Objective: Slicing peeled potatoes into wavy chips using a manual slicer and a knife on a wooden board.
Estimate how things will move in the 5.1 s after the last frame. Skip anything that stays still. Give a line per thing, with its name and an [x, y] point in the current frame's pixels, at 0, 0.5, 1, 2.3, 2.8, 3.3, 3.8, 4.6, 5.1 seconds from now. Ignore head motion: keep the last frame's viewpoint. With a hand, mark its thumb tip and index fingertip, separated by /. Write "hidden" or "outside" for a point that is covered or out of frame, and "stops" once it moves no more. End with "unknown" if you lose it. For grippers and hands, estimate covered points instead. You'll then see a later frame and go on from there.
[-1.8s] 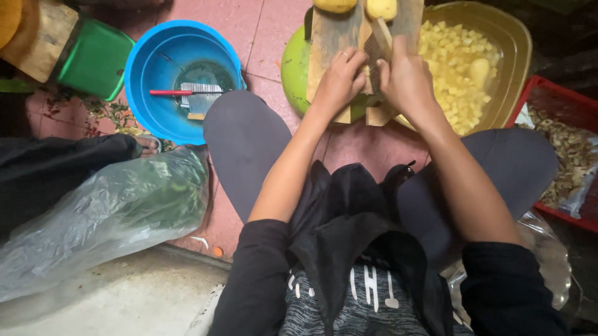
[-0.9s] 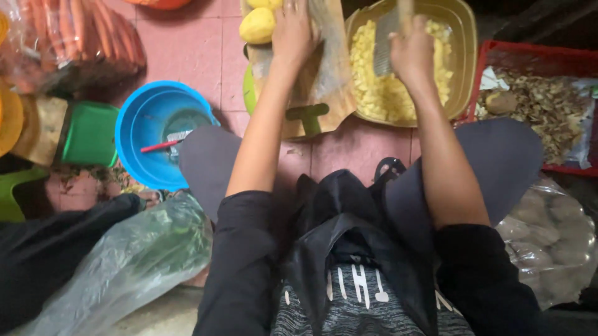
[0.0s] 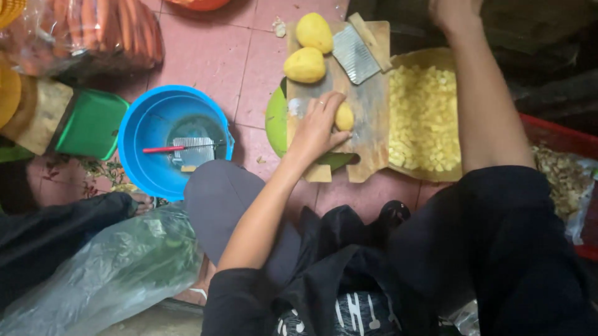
wavy slicer with wooden handle: [360, 49] [360, 49] [360, 49] [360, 49] [360, 49] [360, 49] [360, 49] [412, 51] [397, 67]
knife with yellow handle: hidden [474, 38] [368, 117] [358, 123] [353, 107] [499, 3] hidden hidden hidden
small peeled potato: [344, 116] [346, 106] [346, 106] [344, 101] [341, 93] [343, 89] hidden hidden hidden
peeled potato half: hidden hidden hidden hidden hidden hidden [361, 78] [363, 87] [351, 104]
peeled potato half: hidden hidden hidden hidden hidden hidden [325, 83] [313, 88] [313, 88]
left hand: [346, 138]/[343, 96] [336, 116]/[333, 97] [397, 45]/[378, 36] [351, 96]/[340, 74] [337, 99]/[326, 78] [337, 102]/[328, 78] [333, 91]/[323, 77] [363, 97]/[353, 81] [352, 115]/[345, 93]
right hand: [420, 8]/[426, 0] [481, 68]/[491, 64] [376, 144]/[388, 144] [361, 138]/[371, 139] [365, 132]/[372, 146] [482, 35]/[494, 45] unknown

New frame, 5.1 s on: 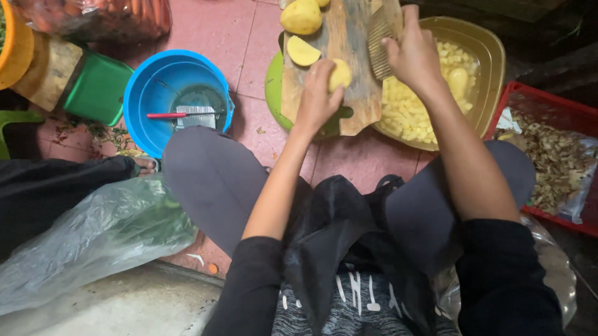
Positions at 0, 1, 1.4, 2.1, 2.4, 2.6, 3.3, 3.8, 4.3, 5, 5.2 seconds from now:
wavy slicer with wooden handle: [384, 39] [363, 25] [371, 46] [367, 35] [368, 49] [359, 49] [352, 34] [381, 39] [400, 45] stops
peeled potato half: [339, 75] [353, 64] [357, 73] [355, 71] [344, 69] [342, 69] [339, 61] [350, 65] [353, 65] [358, 67] [363, 66]
left hand: [341, 86]/[334, 63] [352, 71]/[351, 58] [354, 66]/[356, 64] [352, 73]/[353, 63] [338, 75]/[336, 75] [336, 74]/[335, 74] [339, 73]/[335, 71] [347, 75]/[330, 55] [357, 76]/[342, 48] [359, 84]/[342, 44] [372, 78]/[350, 41]
right hand: [393, 39]/[400, 18] [366, 51]/[376, 26] [376, 38]/[384, 20] [365, 54]/[374, 31] [371, 47]/[378, 13] [361, 41]/[370, 26] [350, 54]/[355, 22] [391, 34]/[392, 25] [413, 23]/[415, 23] [410, 18]/[414, 26] [410, 16]/[414, 21]

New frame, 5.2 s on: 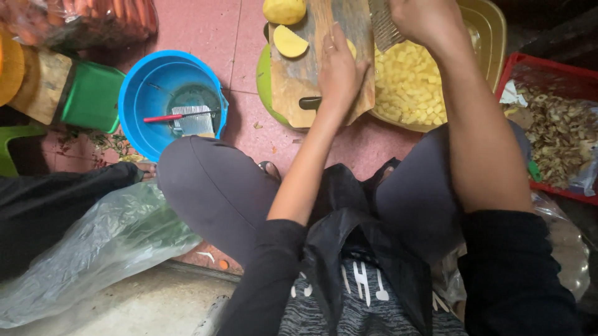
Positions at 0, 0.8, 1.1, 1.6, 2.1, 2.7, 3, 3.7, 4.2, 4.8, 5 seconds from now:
wavy slicer with wooden handle: [386, 23] [360, 22] [347, 11] [345, 19] [349, 21] [333, 17] [365, 35] [375, 27] [383, 20] [337, 8] [336, 13]
peeled potato half: [290, 42] [290, 42] [290, 42] [290, 42] [290, 42] [290, 42] [290, 42] [294, 35] [340, 49] [327, 45] [326, 46]
left hand: [360, 62]/[333, 24] [344, 65]/[335, 36] [344, 66]/[340, 41] [339, 64]/[342, 40] [340, 63]/[336, 41] [339, 60]/[338, 39] [347, 57]/[340, 31] [297, 45]/[281, 28] [332, 67]/[332, 37] [337, 54]/[335, 37] [337, 55]/[333, 39]
right hand: outside [370, 14]/outside [362, 21]/[364, 2] [359, 18]/outside [358, 26]/[356, 4] [345, 30]/outside [370, 23]/outside outside [393, 11]/outside [344, 23]/outside [343, 32]/[349, 6]

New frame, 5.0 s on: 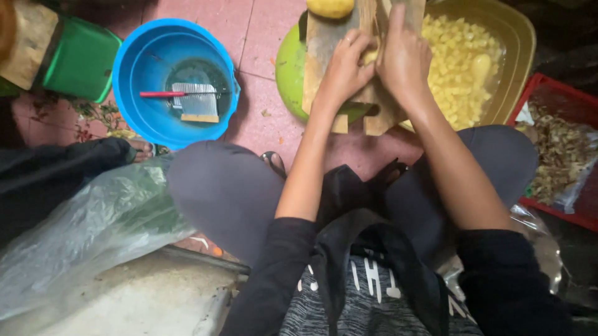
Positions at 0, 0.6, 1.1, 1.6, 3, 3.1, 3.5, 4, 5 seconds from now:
wavy slicer with wooden handle: [383, 19] [384, 35] [367, 22] [451, 27] [403, 18] [401, 15] [409, 24] [379, 9] [515, 26]
peeled potato half: [369, 56] [373, 62] [377, 63] [380, 64] [390, 61] [389, 64] [392, 53] hidden hidden
large peeled potato: [330, 6] [330, 6] [330, 6] [330, 6] [330, 6] [330, 6] [330, 6] [330, 6] [360, 7]
left hand: [375, 65]/[375, 47] [365, 65]/[369, 55] [363, 63]/[367, 55] [366, 51]/[394, 40] [389, 69]/[392, 49] [388, 69]/[393, 48] [380, 65]/[383, 51] [377, 66]/[382, 46] outside
right hand: [386, 41]/[400, 14] [395, 24]/[398, 21] [372, 49]/[383, 15] [469, 19]/[466, 21] [414, 31]/[428, 9] [410, 29]/[420, 11] [421, 24]/outside [386, 37]/[397, 21] [541, 13]/outside

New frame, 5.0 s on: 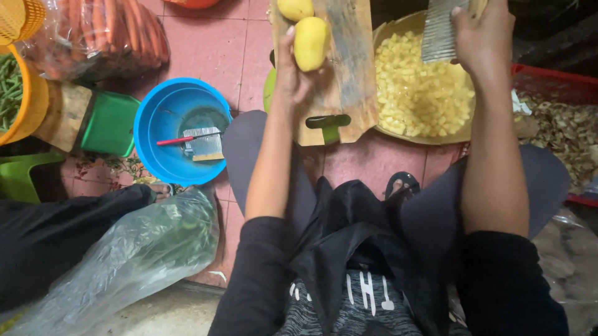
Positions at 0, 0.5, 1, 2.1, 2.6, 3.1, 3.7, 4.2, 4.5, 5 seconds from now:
wavy slicer with wooden handle: [448, 28] [348, 12] [352, 15] stops
knife with yellow handle: hidden hidden hidden [290, 77] [291, 74] [291, 77] [292, 82] [296, 64] [383, 76] [396, 142]
large peeled potato: [311, 43] [308, 53] [306, 49] [300, 69] [299, 72] [298, 71] [300, 77] [299, 76] [282, 65] [284, 58]
left hand: [295, 33]/[314, 22] [309, 60]/[306, 36] [332, 66]/[300, 31] [317, 99]/[298, 53] [312, 94]/[294, 59] [313, 82]/[290, 54] [321, 101]/[308, 63] [319, 84]/[295, 58] [253, 67]/[285, 49] [278, 60]/[282, 54]
right hand: [460, 12]/outside outside outside [327, 99]/[320, 61] [322, 99]/[315, 67] [341, 67]/[327, 44] [330, 101]/[316, 69] [325, 88]/[313, 64] [399, 92]/[382, 103] [385, 180]/[383, 168]

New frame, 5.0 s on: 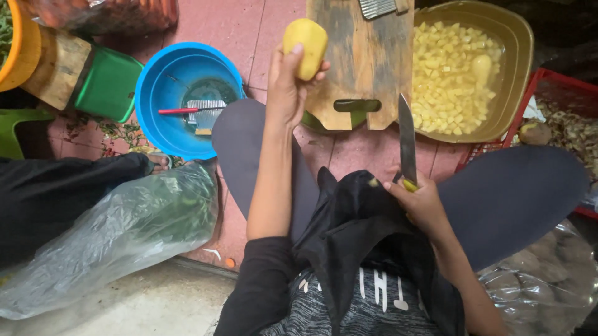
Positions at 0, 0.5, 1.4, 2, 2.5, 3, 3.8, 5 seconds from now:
knife with yellow handle: [407, 149] [433, 103] [467, 68] [401, 72] [382, 71] [372, 74] [361, 51] [366, 75]
large peeled potato: [305, 48] [327, 60] [343, 60] [349, 49] [353, 54] [349, 53] [351, 48] [356, 49]
left hand: [298, 50]/[302, 41] [311, 59]/[331, 39] [336, 54]/[348, 57] [357, 62]/[343, 31] [349, 68]/[349, 40] [347, 68]/[345, 38] [348, 65]/[347, 33] [368, 47]/[362, 34]
right hand: [390, 186]/[390, 174] [433, 145]/[419, 126] [469, 104]/[470, 70] [414, 110]/[423, 109] [395, 109]/[402, 100] [386, 111]/[400, 97] [367, 75]/[377, 74] [370, 89]/[378, 91]

